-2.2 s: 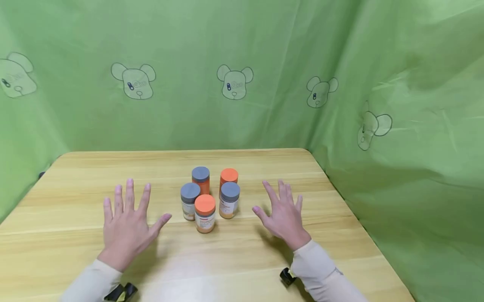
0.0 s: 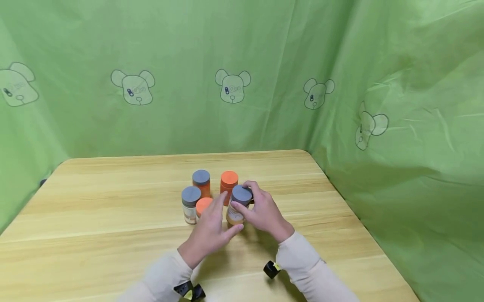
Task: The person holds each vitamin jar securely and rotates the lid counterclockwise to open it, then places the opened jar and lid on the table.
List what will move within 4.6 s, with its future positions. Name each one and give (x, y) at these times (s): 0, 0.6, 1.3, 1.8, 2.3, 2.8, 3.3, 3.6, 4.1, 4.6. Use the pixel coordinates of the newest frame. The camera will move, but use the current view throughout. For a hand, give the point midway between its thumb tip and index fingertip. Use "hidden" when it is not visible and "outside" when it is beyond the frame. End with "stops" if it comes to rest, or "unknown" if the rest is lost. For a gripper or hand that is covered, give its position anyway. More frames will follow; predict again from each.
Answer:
gray jar lid: (241, 195) (243, 198) (247, 205) (245, 206) (246, 205) stops
left hand: (246, 206) (257, 212) (255, 217) stops
right hand: (249, 194) (251, 199) (253, 198) (253, 202) (255, 201) stops

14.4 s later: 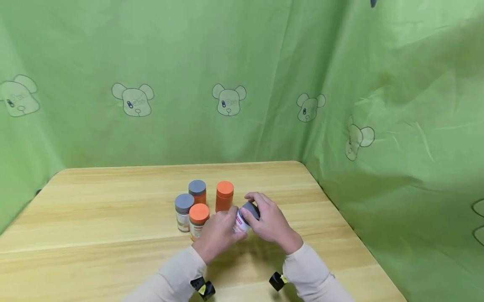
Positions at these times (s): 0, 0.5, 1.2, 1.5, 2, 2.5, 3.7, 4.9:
gray jar lid: (251, 211) (250, 211) (256, 203) (258, 199) (258, 199) (261, 202) (263, 210) (263, 212)
left hand: (255, 223) (254, 223) (254, 225) (256, 225) (255, 221) (253, 217) (251, 215) (248, 215)
right hand: (255, 203) (256, 202) (263, 196) (265, 194) (269, 201) (274, 207) (276, 214) (245, 187)

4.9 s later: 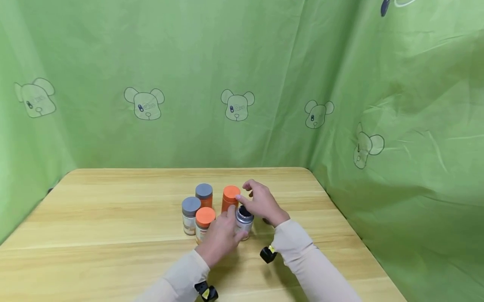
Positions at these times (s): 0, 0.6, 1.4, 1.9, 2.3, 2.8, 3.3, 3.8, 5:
left hand: (254, 220) (246, 213) (245, 210) (241, 201) (242, 199) (245, 196) (246, 202) (246, 201) (249, 204)
right hand: (251, 192) (239, 193) (241, 191) (244, 186) (246, 184) (248, 184) (249, 187) (250, 187) (255, 185)

